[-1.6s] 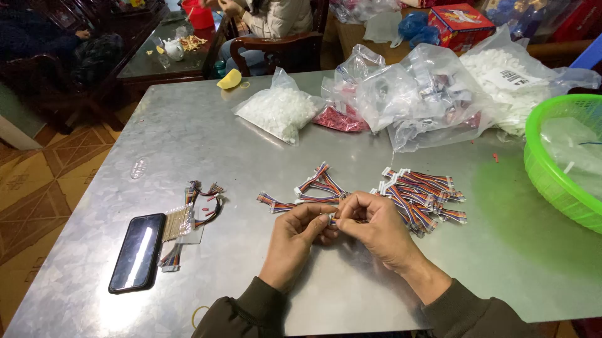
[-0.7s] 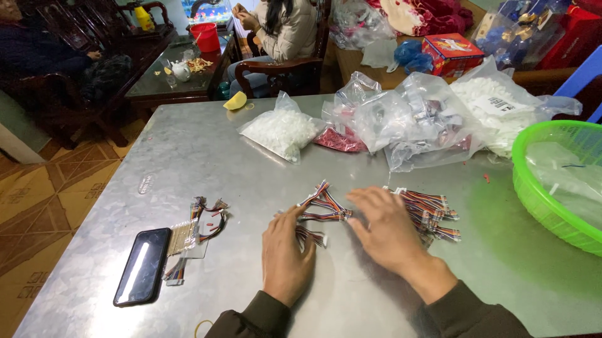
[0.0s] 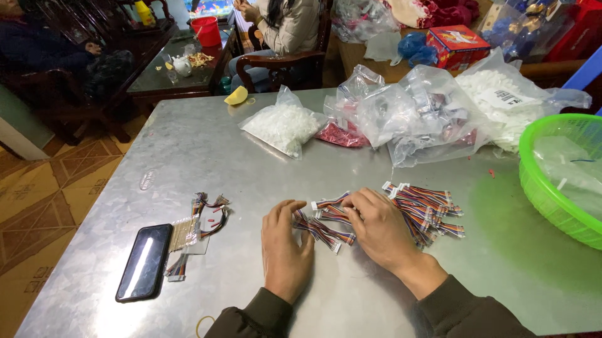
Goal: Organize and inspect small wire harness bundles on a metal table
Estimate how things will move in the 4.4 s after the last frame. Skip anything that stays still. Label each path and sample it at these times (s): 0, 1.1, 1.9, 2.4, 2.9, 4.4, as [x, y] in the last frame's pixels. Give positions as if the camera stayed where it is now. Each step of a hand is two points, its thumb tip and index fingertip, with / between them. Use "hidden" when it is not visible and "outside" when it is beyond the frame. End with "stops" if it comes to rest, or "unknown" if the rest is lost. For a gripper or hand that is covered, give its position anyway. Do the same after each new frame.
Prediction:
multicolored wire harness bundle: [335, 213] [348, 236] [335, 232] [343, 213] [342, 215] [349, 220]
left hand: [303, 236]/[305, 205] [331, 257]/[337, 245] [310, 223]/[315, 221] [305, 224]/[309, 223] [334, 234]/[336, 243] [342, 241]/[336, 254]
right hand: [347, 208]/[347, 210] [347, 237]/[342, 231] [342, 236]/[343, 238] [351, 220]/[349, 221] [346, 217]/[347, 218] [340, 225]/[345, 234]

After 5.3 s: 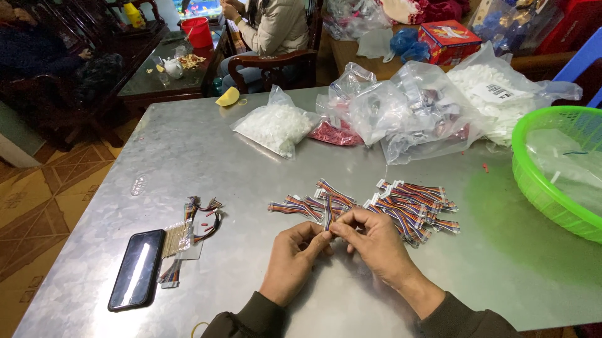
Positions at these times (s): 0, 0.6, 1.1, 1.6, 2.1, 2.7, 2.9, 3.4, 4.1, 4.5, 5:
multicolored wire harness bundle: [328, 214] [331, 215] [334, 218] [334, 220] [332, 223] [352, 214] [357, 215] [352, 208] [342, 219] stops
small white connector housing: [323, 237] [323, 237] [323, 237] [323, 237] [323, 237] [323, 237] [323, 237] [321, 228] [314, 218] [315, 219] [317, 222]
left hand: [330, 233]/[329, 246] [330, 237]/[327, 248] [331, 241]/[320, 252] [336, 238]/[333, 248] [327, 231]/[333, 240] [300, 219]/[308, 215] [314, 234]/[315, 225] [324, 237]/[321, 236] [316, 220]/[319, 214] [316, 221]/[321, 210] [319, 224]/[322, 217]
right hand: [332, 226]/[334, 234] [330, 228]/[333, 236] [334, 229]/[338, 238] [343, 215]/[338, 219] [337, 219]/[341, 231] [344, 209]/[343, 212] [345, 210]/[345, 214] [342, 216]/[346, 218] [333, 225]/[331, 224] [332, 228]/[330, 227] [330, 231]/[332, 229]

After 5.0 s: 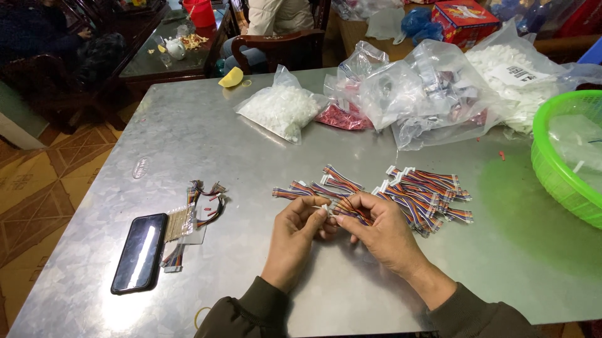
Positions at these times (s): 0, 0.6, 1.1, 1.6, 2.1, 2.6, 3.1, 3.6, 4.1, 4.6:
left hand: [324, 211]/[327, 204] [325, 214]/[331, 208] [330, 211]/[333, 214] [332, 216]/[333, 204] [333, 219]/[336, 204] [332, 219]/[334, 205] [334, 214]/[334, 214] [335, 218]/[334, 204] [335, 219]/[335, 205] [333, 213]/[332, 212]

